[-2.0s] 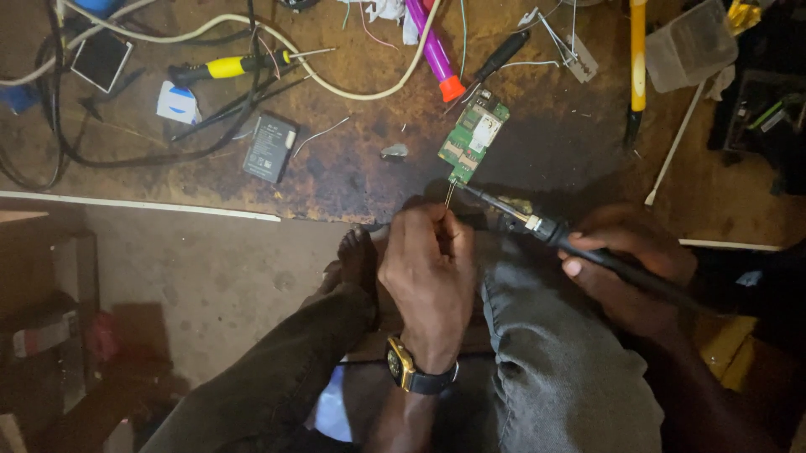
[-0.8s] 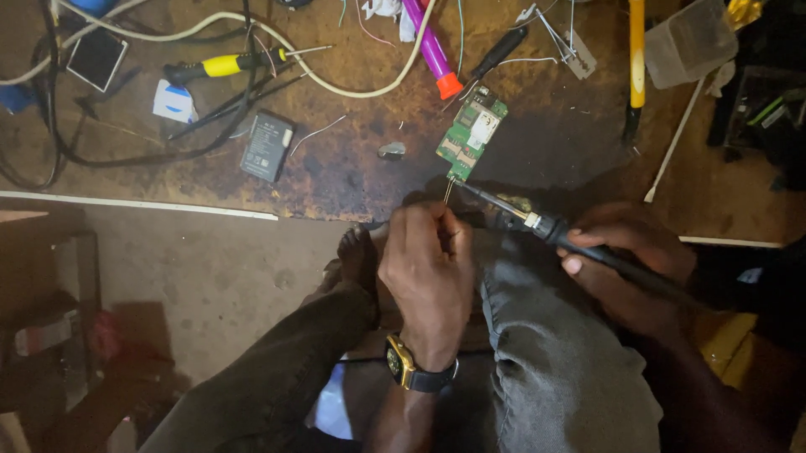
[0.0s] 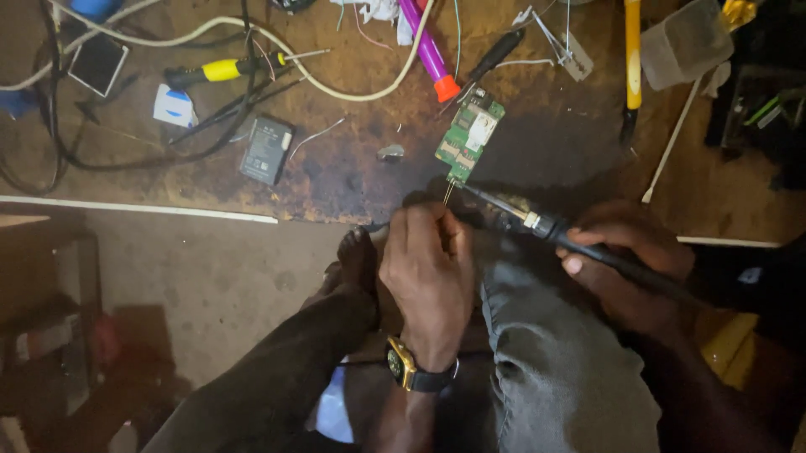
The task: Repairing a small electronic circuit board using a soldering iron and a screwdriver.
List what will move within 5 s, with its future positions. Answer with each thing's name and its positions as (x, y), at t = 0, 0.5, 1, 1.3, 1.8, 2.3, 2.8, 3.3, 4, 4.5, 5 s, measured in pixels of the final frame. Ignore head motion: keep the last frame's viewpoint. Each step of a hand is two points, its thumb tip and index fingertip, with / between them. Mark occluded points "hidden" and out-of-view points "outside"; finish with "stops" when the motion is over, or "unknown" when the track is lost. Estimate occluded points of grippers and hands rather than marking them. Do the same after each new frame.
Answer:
black soldering iron: (591, 248) (591, 247) (592, 246) (592, 246) (594, 246) (592, 249) (592, 247) (594, 246) (598, 244) (598, 242) (597, 231)
left hand: (438, 220)/(443, 223) (439, 217)/(442, 221) (442, 216)/(443, 219) (442, 215)/(444, 219) (445, 218)/(445, 222) (441, 214)/(443, 219) (441, 215)/(444, 221) (441, 224)/(446, 227) (441, 219)/(443, 218) (445, 210)/(436, 211) (446, 205)/(435, 205)
right hand: (566, 255)/(573, 239) (565, 256)/(572, 239) (567, 255)/(572, 238) (569, 254)/(574, 235) (570, 252)/(576, 235) (566, 253)/(571, 240) (566, 254)/(574, 238) (571, 253)/(583, 239) (577, 250)/(588, 230) (575, 249)/(587, 228) (584, 241)/(594, 215)

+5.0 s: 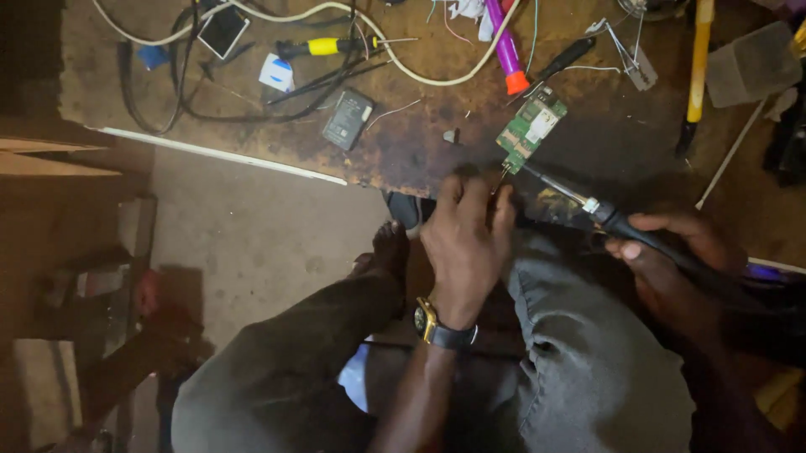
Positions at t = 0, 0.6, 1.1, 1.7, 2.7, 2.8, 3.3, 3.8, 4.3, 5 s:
black soldering iron: (644, 238) (646, 218) (642, 219) (645, 235) (634, 233) (634, 232) (633, 234) (631, 236) stops
small component with two thin metal legs: (499, 181) (497, 175) (498, 174) stops
left hand: (503, 191)/(492, 190) (496, 187)/(491, 180) (498, 187)/(491, 173) (494, 188)/(492, 176) (498, 182)/(497, 171) stops
right hand: (629, 245)/(642, 223) (654, 245)/(656, 203) (648, 232)/(655, 196) (634, 221)/(615, 227) (616, 245)/(624, 221) (614, 242)/(623, 219) (613, 241)/(621, 220) (613, 244)/(614, 232) (613, 244)/(617, 224) (610, 243)/(614, 230)

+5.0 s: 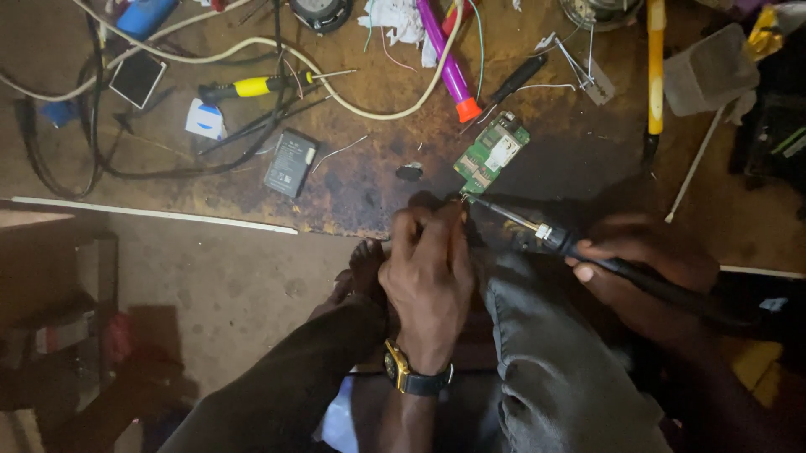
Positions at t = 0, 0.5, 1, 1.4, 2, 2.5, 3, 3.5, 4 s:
black soldering iron: (601, 260) (606, 254) (602, 257) (614, 245) (632, 224) (649, 241) (658, 242) outside hidden
green circuit board: (492, 154) (492, 154) (492, 154) (492, 154) (492, 154) (484, 161) (442, 232) (511, 308) (628, 437)
left hand: (455, 220)/(457, 203) (456, 219)/(456, 201) (456, 219)/(457, 203) (456, 218)/(456, 201) (457, 231)/(439, 220) (448, 218)/(442, 186) (387, 228)/(394, 241) (447, 287)/(434, 292) outside
right hand: (581, 264)/(584, 251) (584, 262)/(590, 247) (579, 263)/(585, 249) (597, 256)/(604, 234) (616, 232)/(621, 209) (658, 255)/(663, 229) (665, 252)/(670, 226) outside outside

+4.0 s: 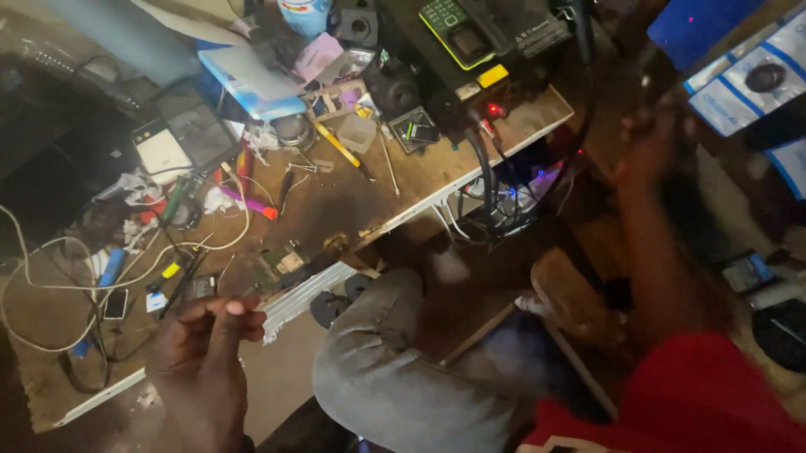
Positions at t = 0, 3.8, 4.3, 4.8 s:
green circuit board: (282, 264) (205, 292) (195, 302) (202, 287)
left hand: (237, 297)/(232, 302) (140, 305)/(148, 291) (128, 320)/(137, 300) (131, 309)/(141, 293)

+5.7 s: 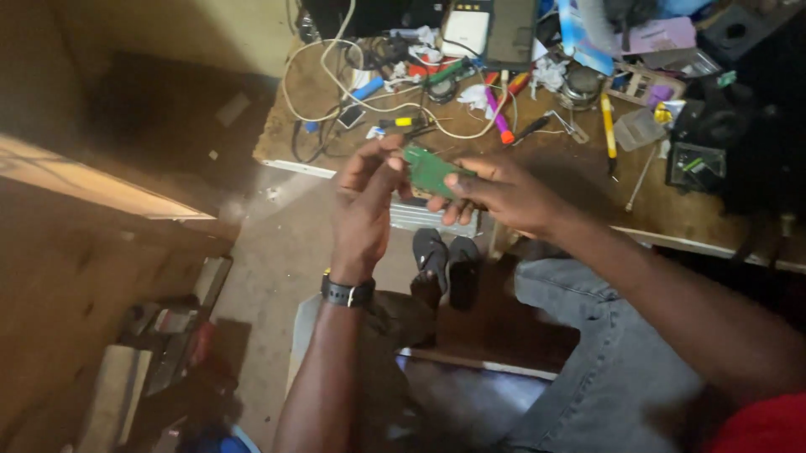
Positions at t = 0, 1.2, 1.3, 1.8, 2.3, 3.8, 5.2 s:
small component with two thin metal legs: (401, 154) (389, 142) stops
left hand: (397, 161)/(394, 139) (370, 133)/(384, 147) (369, 133)/(384, 150) (370, 140)/(376, 126) (369, 144)/(375, 134) (370, 134)/(375, 142) (375, 143)/(378, 139)
right hand: (447, 180)/(431, 185) (446, 167)/(437, 171) (445, 165)/(438, 174) (440, 173)/(426, 169) (437, 179)/(430, 188) (442, 160)/(440, 165) (426, 189)/(423, 197)

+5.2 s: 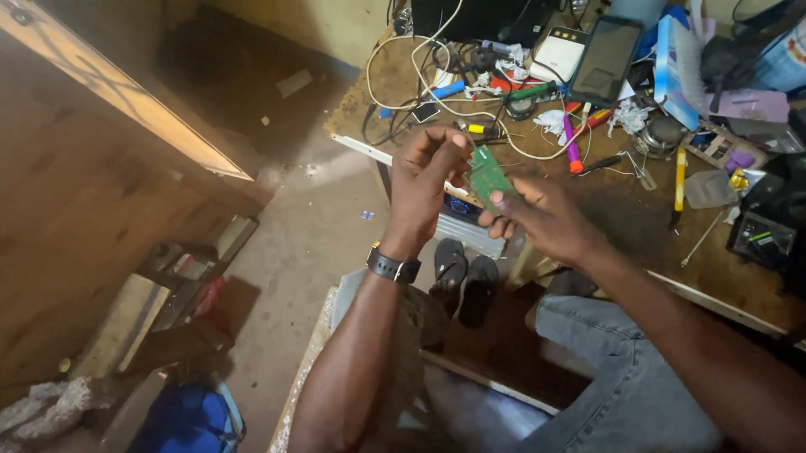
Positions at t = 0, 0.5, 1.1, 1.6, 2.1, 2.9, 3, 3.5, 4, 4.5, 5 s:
green circuit board: (491, 181) (488, 186) (489, 183) (491, 184) (491, 185) (493, 181) (493, 181) (497, 204) (510, 213) (522, 199) (517, 201)
small component with two thin metal legs: (471, 143) (465, 153) (465, 156) (465, 159) (462, 159) (468, 150) (467, 150) (501, 168) (512, 170) (520, 150) (517, 150)
left hand: (464, 138)/(465, 136) (457, 142)/(460, 146) (457, 149)/(457, 149) (460, 154)/(457, 151) (456, 155)/(455, 154) (460, 148)/(461, 145) (460, 147)/(461, 144) (490, 162)/(494, 162) (500, 175)/(498, 176) stops
right hand: (494, 196)/(486, 203) (490, 202)/(485, 214) (494, 198)/(492, 215) (498, 198)/(497, 210) (498, 198)/(498, 211) (499, 198)/(498, 214) (499, 199)/(499, 214) (513, 182)/(508, 175) (519, 177)/(522, 174) (524, 164)/(528, 168) (520, 155)/(520, 166)

